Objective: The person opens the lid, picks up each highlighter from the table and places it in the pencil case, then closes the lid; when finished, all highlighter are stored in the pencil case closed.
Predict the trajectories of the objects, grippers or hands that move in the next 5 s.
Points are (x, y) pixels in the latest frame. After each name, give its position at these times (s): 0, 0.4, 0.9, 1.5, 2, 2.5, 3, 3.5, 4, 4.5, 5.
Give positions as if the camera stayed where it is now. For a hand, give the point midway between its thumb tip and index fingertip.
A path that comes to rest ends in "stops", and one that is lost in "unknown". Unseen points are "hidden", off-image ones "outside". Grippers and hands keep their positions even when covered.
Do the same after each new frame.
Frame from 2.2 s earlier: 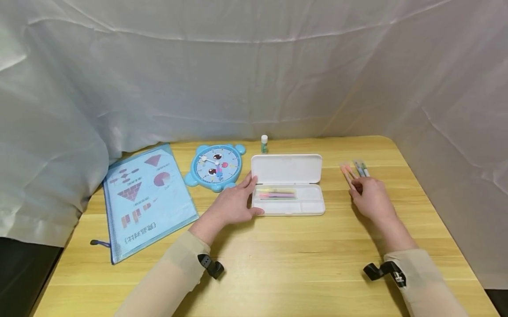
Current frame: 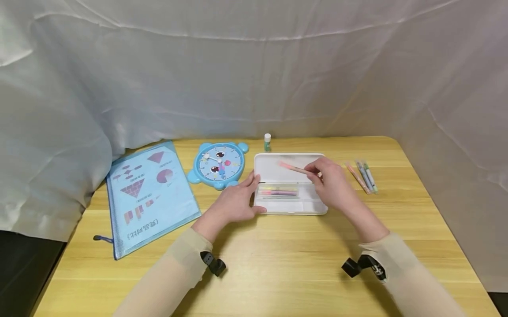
coral pink highlighter: (297, 169) (286, 178) (281, 186) stops
right hand: (309, 173) (296, 181) (293, 186) (292, 188) (290, 188) (292, 188) (318, 181) (350, 178) (363, 182) stops

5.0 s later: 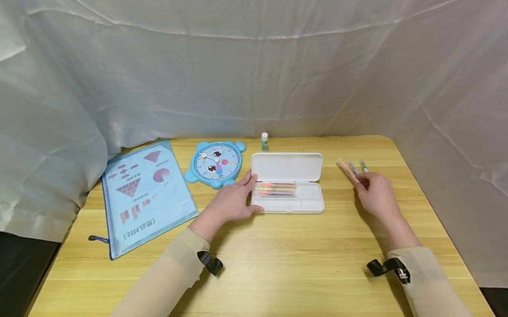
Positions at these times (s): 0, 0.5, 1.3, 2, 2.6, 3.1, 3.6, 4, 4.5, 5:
orange highlighter: (349, 173) (345, 160) (289, 186) (279, 205) stops
blue highlighter: (356, 172) (356, 172) (356, 172) (356, 172) (356, 172) (356, 172) (361, 175) (361, 175) (355, 175) (356, 160)
right hand: (357, 180) (354, 169) (305, 191) (290, 204) (299, 200) (335, 186) (360, 181) (362, 182) (361, 183) (362, 168)

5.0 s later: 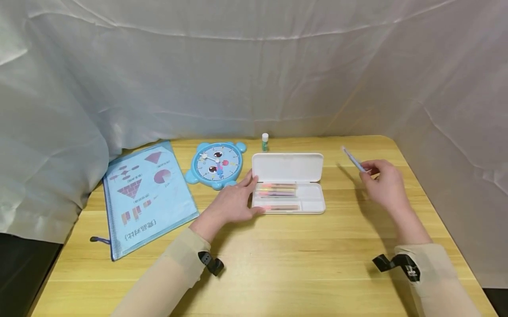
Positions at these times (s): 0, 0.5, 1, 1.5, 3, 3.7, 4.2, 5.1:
blue highlighter: (356, 161) (337, 159) (312, 171) (291, 185) (278, 203) stops
right hand: (362, 168) (347, 166) (321, 176) (301, 189) (287, 205) (323, 184) (361, 175) (370, 186)

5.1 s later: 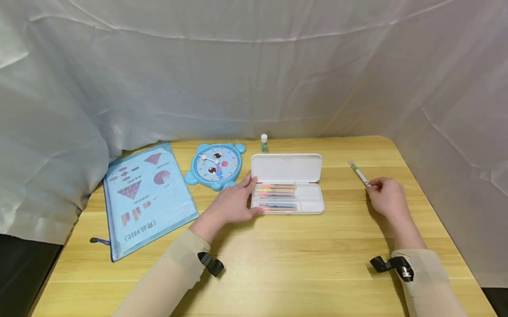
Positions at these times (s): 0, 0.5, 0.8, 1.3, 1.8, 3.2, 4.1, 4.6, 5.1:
green and white highlighter: (361, 175) (357, 163) (348, 161) (325, 168) (299, 179) (276, 201) stops
right hand: (369, 186) (369, 175) (360, 172) (338, 176) (314, 185) (288, 201) (289, 205) (297, 187) (321, 156)

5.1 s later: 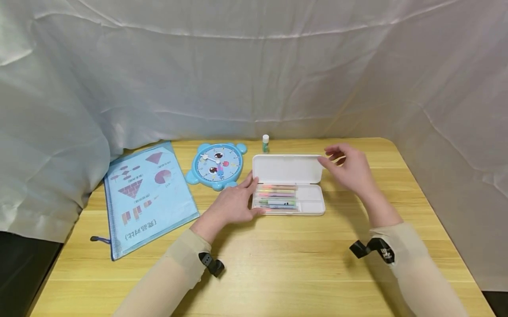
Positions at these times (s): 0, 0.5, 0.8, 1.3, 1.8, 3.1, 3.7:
white pencil case: (288, 185) (288, 185) (289, 184) (289, 185) (288, 187) (290, 196) (290, 197)
left hand: (264, 193) (264, 193) (264, 193) (261, 187) (260, 189) (261, 186) (259, 183)
right hand: (323, 156) (324, 158) (321, 164) (321, 166) (321, 168) (325, 182) (323, 185)

